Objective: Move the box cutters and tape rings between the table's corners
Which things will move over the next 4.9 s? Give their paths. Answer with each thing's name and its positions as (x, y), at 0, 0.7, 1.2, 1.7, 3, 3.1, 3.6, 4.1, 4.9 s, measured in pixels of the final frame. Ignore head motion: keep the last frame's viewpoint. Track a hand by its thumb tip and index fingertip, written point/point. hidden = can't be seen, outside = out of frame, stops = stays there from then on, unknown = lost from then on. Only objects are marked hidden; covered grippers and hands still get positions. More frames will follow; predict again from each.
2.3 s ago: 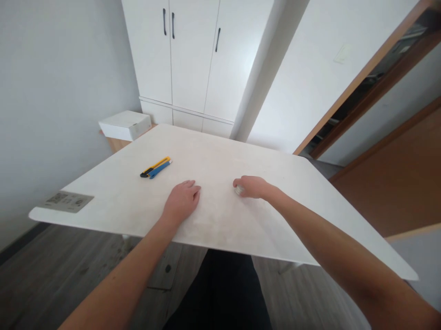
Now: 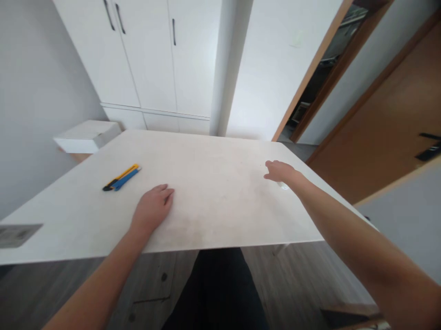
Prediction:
yellow box cutter: (121, 176) (123, 175) (119, 167) (284, 190) (290, 192) stops
blue box cutter: (127, 179) (127, 179) (127, 179) (127, 179) (136, 186) (135, 186) (192, 177) (298, 204) (300, 202)
right hand: (264, 177)/(265, 169) (112, 183)/(106, 186) (119, 161)/(107, 155) (296, 190)/(299, 191) (125, 178)/(135, 173) (124, 179)/(130, 172) (201, 175)/(204, 169) (305, 204)/(308, 203) (220, 202)/(222, 187)

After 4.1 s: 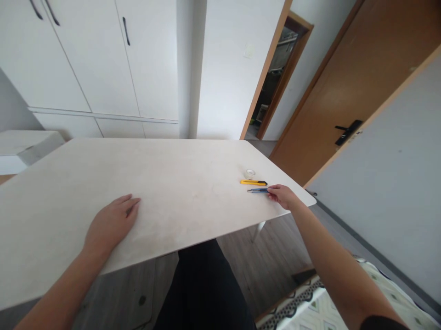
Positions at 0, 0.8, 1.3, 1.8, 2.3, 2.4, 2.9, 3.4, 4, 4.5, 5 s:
yellow box cutter: (254, 182) (254, 182) (254, 182) (254, 182) (254, 182) (254, 182) (254, 182) (254, 182) (254, 182) (252, 183) (250, 167)
blue box cutter: (260, 191) (260, 188) (260, 188) (260, 188) (260, 188) (260, 188) (260, 188) (260, 188) (257, 188) (256, 188) (255, 173)
right hand: (266, 190)/(268, 188) (191, 202)/(193, 187) (192, 201)/(193, 186) (192, 201)/(193, 187) (192, 201)/(193, 187) (192, 201)/(193, 187) (192, 201)/(194, 186) (192, 201)/(193, 187) (258, 189)/(254, 181) (261, 192)/(257, 190) (249, 177)/(252, 169)

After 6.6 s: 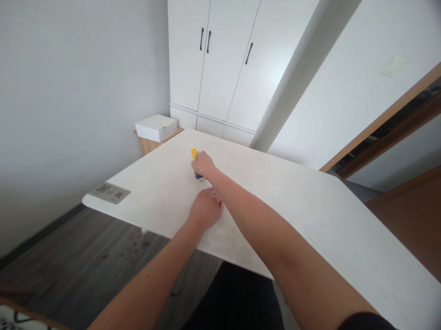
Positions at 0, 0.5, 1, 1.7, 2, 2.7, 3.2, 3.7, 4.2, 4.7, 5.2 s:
yellow box cutter: (195, 157) (182, 173) stops
blue box cutter: (197, 172) (173, 181) stops
right hand: (193, 164)/(196, 160) (194, 171)/(196, 162) (207, 168)/(212, 167) (305, 221)/(299, 213) (308, 239)/(307, 223) stops

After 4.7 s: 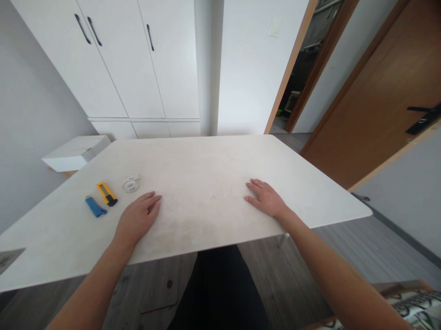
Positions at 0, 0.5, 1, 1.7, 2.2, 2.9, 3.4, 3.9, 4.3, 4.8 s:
clear tape rings: (131, 184) (131, 184) (131, 184) (131, 184) (128, 184) (125, 188) (127, 188) (124, 188) (125, 189) (148, 176)
right hand: (246, 197)/(247, 183) (246, 197)/(247, 184) (191, 177)/(190, 177) (121, 179)/(124, 169) (129, 190)/(120, 182) (132, 191)/(122, 189) (135, 191)/(124, 188) (133, 192)/(124, 189) (133, 192)/(125, 188) (154, 182)/(150, 177)

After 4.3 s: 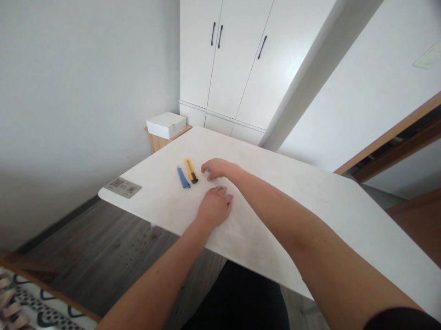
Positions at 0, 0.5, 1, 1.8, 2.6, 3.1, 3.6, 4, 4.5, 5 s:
clear tape rings: (207, 174) (230, 172) (272, 203) (272, 204) (297, 205) (359, 223) (358, 222) (361, 228) stops
right hand: (210, 180)/(202, 172) (230, 180)/(225, 173) (273, 210)/(267, 200) (273, 211)/(266, 201) (298, 213)/(291, 202) (356, 233)/(350, 220) (352, 232)/(354, 215) (303, 227)/(302, 218) (245, 189)/(241, 191) (196, 174)/(197, 170)

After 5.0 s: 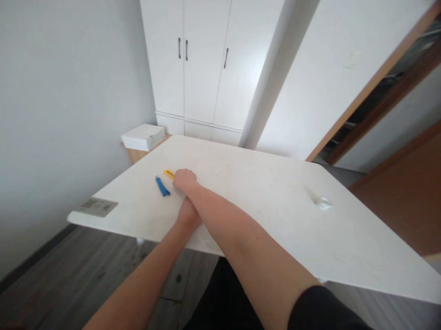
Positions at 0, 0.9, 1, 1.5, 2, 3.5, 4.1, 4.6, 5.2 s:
yellow box cutter: (172, 176) (320, 217) (327, 220) stops
blue box cutter: (162, 186) (162, 186) (162, 186) (162, 186) (185, 179) (346, 236) stops
right hand: (175, 181)/(176, 177) (336, 226)/(323, 216) (327, 220)/(317, 210) (174, 186)/(177, 187) (188, 179)/(183, 178) (262, 215)/(262, 205) stops

